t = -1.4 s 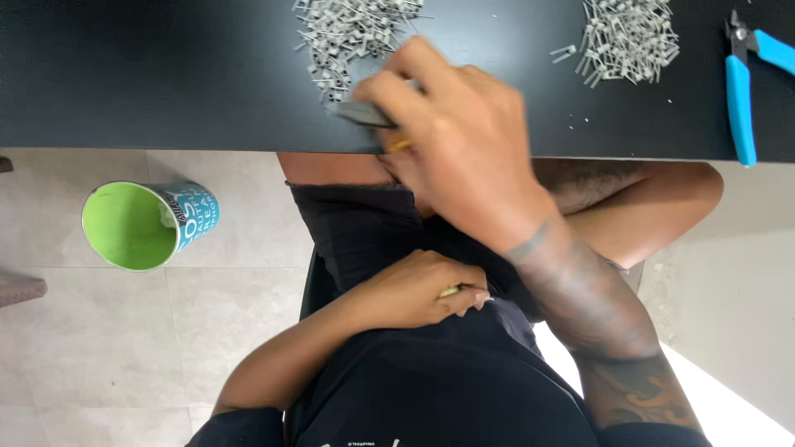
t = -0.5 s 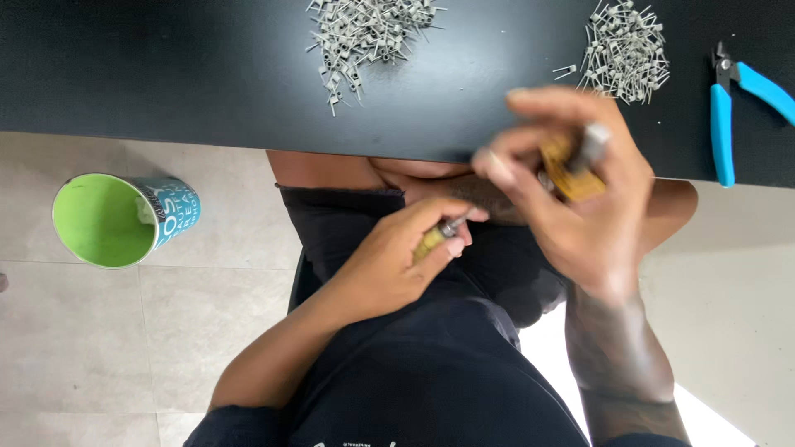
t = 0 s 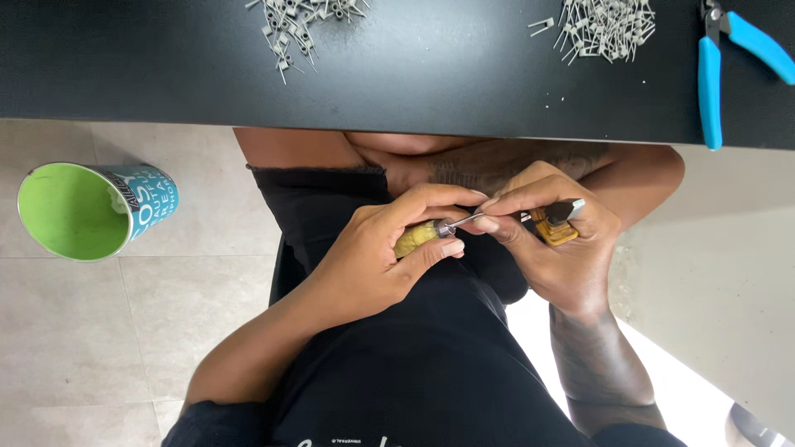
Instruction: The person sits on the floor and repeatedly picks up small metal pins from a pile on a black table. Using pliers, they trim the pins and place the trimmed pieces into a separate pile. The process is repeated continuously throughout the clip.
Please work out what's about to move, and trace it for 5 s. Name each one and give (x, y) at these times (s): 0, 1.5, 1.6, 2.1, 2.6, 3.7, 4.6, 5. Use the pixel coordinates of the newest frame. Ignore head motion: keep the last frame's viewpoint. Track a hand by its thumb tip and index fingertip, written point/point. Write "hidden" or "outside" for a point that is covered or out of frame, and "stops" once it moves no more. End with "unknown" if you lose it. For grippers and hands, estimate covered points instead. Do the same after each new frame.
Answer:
yellow and black needle-nose pliers: (556, 223) (448, 239) (450, 241) (463, 241) (466, 236) (471, 255) (490, 313) (546, 247)
small yellow-handled screwdriver: (424, 235) (375, 211) (375, 214) (384, 243) (387, 220) (384, 228) (426, 368) (415, 322)
small grey metal spring pin: (482, 212) (409, 194) (409, 197) (424, 213) (426, 194) (431, 217) (431, 360) (433, 291)
left hand: (462, 247)/(476, 194) (395, 206)/(396, 192) (398, 208)/(398, 195) (401, 214)/(398, 218) (415, 204)/(429, 204) (422, 205)/(424, 233) (429, 353)/(405, 399) (446, 250)/(473, 273)
right hand: (483, 216)/(496, 206) (424, 239)/(415, 218) (427, 238)/(418, 218) (437, 240)/(435, 219) (439, 237)/(431, 217) (449, 249)/(441, 229) (481, 285)/(454, 285) (498, 256)/(491, 238)

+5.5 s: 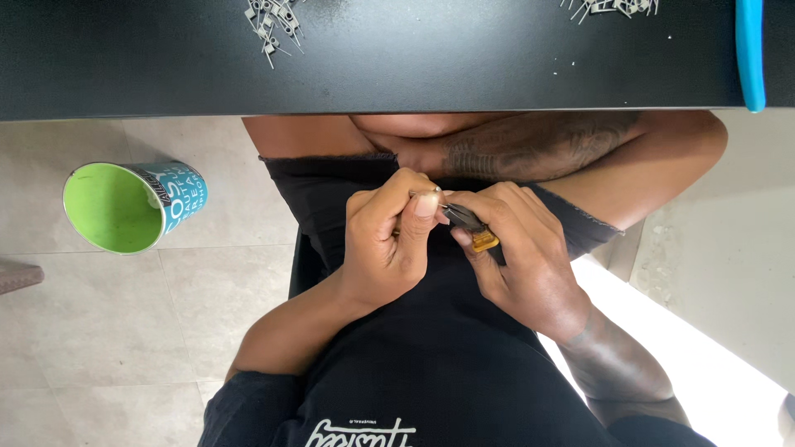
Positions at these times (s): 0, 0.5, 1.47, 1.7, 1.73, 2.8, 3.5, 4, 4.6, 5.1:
yellow and black needle-nose pliers: (481, 236) (495, 232) (498, 228) (494, 221) (493, 219) (447, 256) (438, 251) (438, 253) (442, 259) (449, 271)
small yellow-handled screwdriver: (408, 258) (397, 210) (416, 230) (413, 223) (410, 225) hidden hidden hidden hidden hidden
small grey metal spring pin: (441, 202) (445, 194) (442, 201) (433, 188) (433, 185) (368, 244) (364, 267) (363, 267) (372, 270) (372, 274)
left hand: (427, 199)/(439, 214) (427, 188)/(435, 219) (437, 187)/(437, 249) (407, 191)/(425, 194) (406, 190)/(426, 191) (360, 240)/(365, 232) (355, 265)/(350, 253) (360, 260)/(353, 255) (365, 258)/(362, 256) (362, 279)/(364, 272)
right hand: (458, 225)/(444, 205) (471, 215)/(466, 199) (487, 208)/(465, 205) (474, 206)/(459, 197) (476, 202)/(460, 194) (481, 219)/(422, 204) (419, 231)/(403, 198) (429, 232)/(406, 205) (447, 216)/(411, 211) (476, 235)/(422, 218)

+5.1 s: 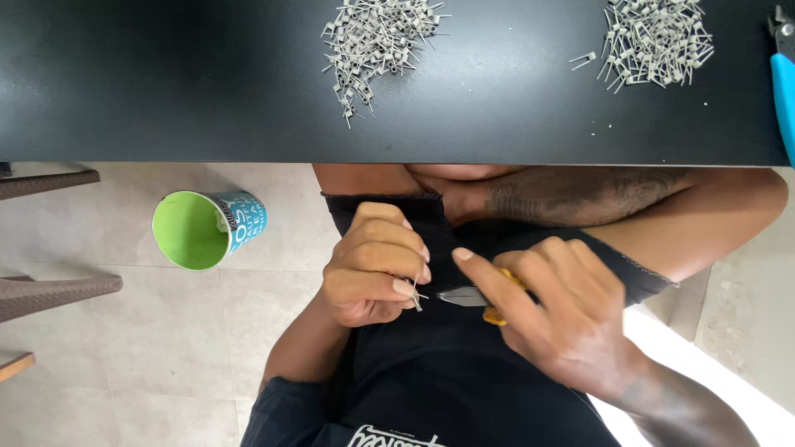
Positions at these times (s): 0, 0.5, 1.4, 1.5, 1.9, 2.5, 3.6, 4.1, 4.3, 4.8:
yellow and black needle-nose pliers: (487, 300) (476, 296) (487, 342) (488, 343) (568, 324) (482, 274) (493, 279) (649, 239) (716, 231) (581, 109)
small yellow-handled screwdriver: hidden hidden hidden hidden hidden (428, 244) (402, 247) (430, 263) (440, 269) (462, 281)
small grey metal spring pin: (417, 297) (418, 294) (417, 356) (419, 357) (423, 248) (456, 234) (451, 243) (528, 171) (543, 117) hidden
left hand: (409, 300)/(410, 294) (403, 292)/(412, 292) (407, 343)/(407, 344) (408, 346)/(411, 348) (419, 238)/(413, 252) (453, 226)/(442, 242) (447, 233)/(430, 253) (516, 151)/(518, 174) (501, 132)/(494, 137) (483, 278)/(479, 294)
right hand: (514, 269)/(465, 251) (491, 267)/(451, 250) (492, 294)/(463, 296) (501, 294)/(465, 296) (534, 286)/(516, 285) (462, 281)/(450, 249) (467, 277)/(460, 253) (611, 250)/(611, 194) (663, 237)/(665, 182) (563, 99)/(569, 85)

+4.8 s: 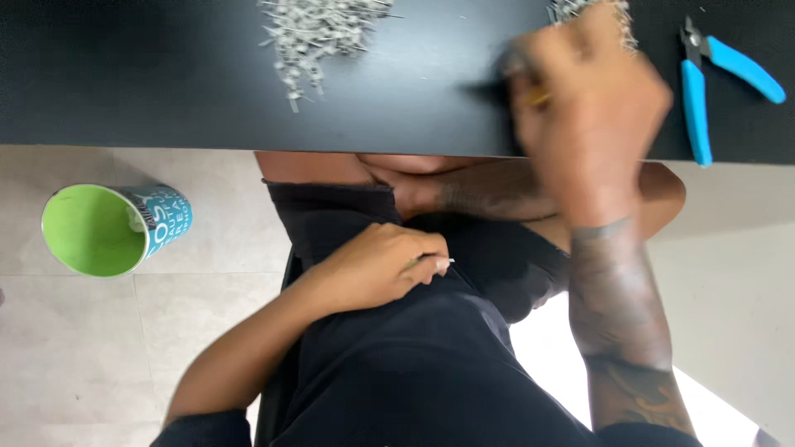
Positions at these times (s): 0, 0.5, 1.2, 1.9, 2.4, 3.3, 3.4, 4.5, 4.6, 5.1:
yellow and black needle-nose pliers: (530, 87) (337, 101) (558, 230) (469, 241) (445, 242) (460, 260) (467, 263) (543, 261) (509, 254) (466, 255)
small yellow-handled screwdriver: (419, 262) (446, 292) (408, 236) (376, 225) (372, 225) (371, 235) (378, 237) hidden hidden (391, 246)
small grey metal spring pin: hidden hidden (473, 206) (413, 198) (412, 201) (420, 221) (426, 227) (453, 288) (448, 274) (429, 218)
left hand: (440, 257)/(435, 273) (469, 296)/(461, 312) (442, 236)/(460, 181) (409, 221)/(407, 202) (404, 218)/(402, 209) (409, 213)/(408, 243) (415, 218)/(413, 239) (445, 290)/(446, 337) (413, 228)/(440, 241) (421, 214)/(431, 231)
right hand: (513, 77)/(520, 62) (320, 80)/(340, 82) (477, 209)/(487, 199) (446, 245)/(448, 205) (425, 236)/(418, 204) (433, 253)/(429, 236) (441, 254)/(435, 236) (523, 302)/(460, 258) (471, 254)/(461, 233) (444, 238)/(433, 225)

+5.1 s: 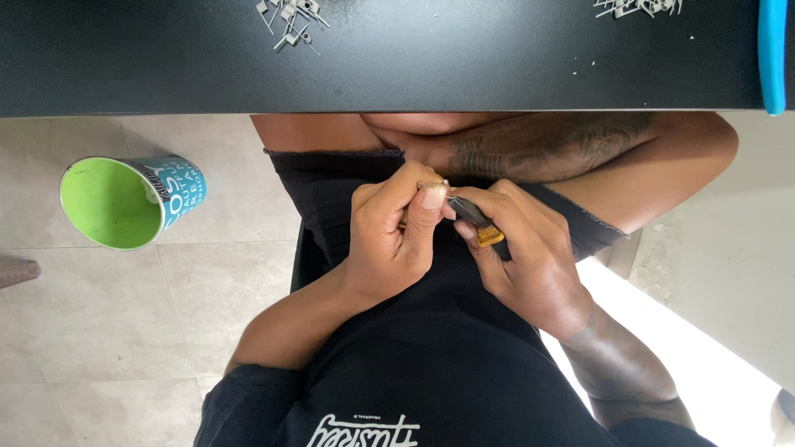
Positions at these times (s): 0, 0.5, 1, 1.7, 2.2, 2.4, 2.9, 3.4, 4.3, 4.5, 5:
yellow and black needle-nose pliers: (486, 231) (509, 227) (513, 224) (515, 206) (489, 226) (469, 235) (459, 235) (456, 240) (458, 246) (487, 253) (454, 263)
small yellow-handled screwdriver: (404, 223) (431, 224) (426, 230) (442, 206) hidden hidden hidden hidden hidden hidden hidden
small grey metal spring pin: (446, 192) (453, 196) (457, 199) (447, 178) (415, 211) (396, 224) (381, 242) (383, 250) (389, 255) (395, 261) (390, 264)
left hand: (437, 189)/(447, 207) (440, 184)/(439, 231) (453, 184)/(446, 247) (443, 193)/(443, 174) (409, 203)/(402, 198) (386, 218)/(383, 210) (362, 235)/(354, 233) (377, 246)/(381, 240) (378, 245)/(376, 241) (390, 256)/(390, 252) (377, 268)/(381, 260)
right hand: (462, 213)/(450, 199) (486, 210)/(470, 196) (493, 206)/(475, 202) (518, 177)/(483, 174) (541, 177)/(467, 180) (499, 198)/(450, 184) (477, 201)/(426, 179) (442, 223)/(425, 188) (446, 244)/(424, 192) (467, 248)/(445, 198) (470, 230)/(428, 212)

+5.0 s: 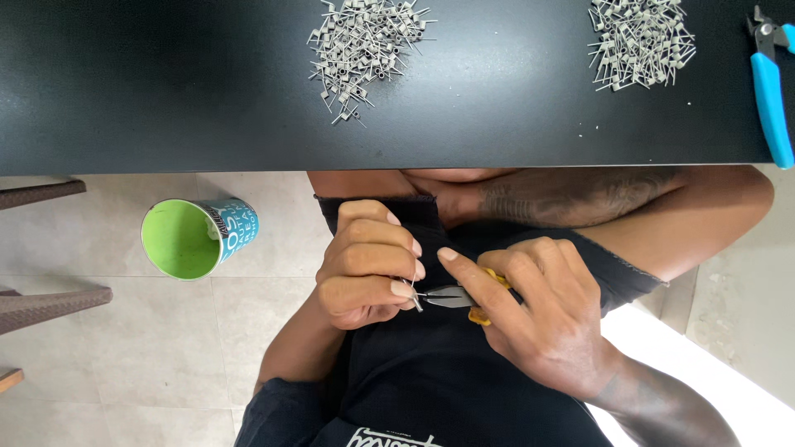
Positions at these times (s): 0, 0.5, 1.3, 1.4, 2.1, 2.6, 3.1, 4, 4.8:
yellow and black needle-nose pliers: (475, 299) (474, 297) (475, 331) (477, 338) (502, 305) (478, 278) (473, 281) (643, 248) (559, 115)
small yellow-handled screwdriver: hidden hidden hidden hidden (397, 259) (416, 265) (413, 248) hidden (311, 143)
small grey metal spring pin: (416, 297) (416, 295) (402, 347) (405, 353) (434, 238) (454, 242) (451, 239) (508, 206) hidden
left hand: (404, 298)/(408, 293) (399, 296)/(407, 289) (391, 327)/(393, 330) (395, 335)/(398, 340) (437, 225)/(429, 247) (451, 233)/(435, 253) (440, 233)/(425, 251) (474, 189)/(480, 219) (297, 125)/(313, 152)
right hand: (490, 269)/(451, 252) (474, 279)/(446, 251) (471, 304)/(442, 286) (482, 287)/(448, 293) (473, 313)/(457, 286) (454, 284)/(446, 255) (449, 282)/(447, 258) (593, 255)/(592, 208) (545, 111)/(543, 111)

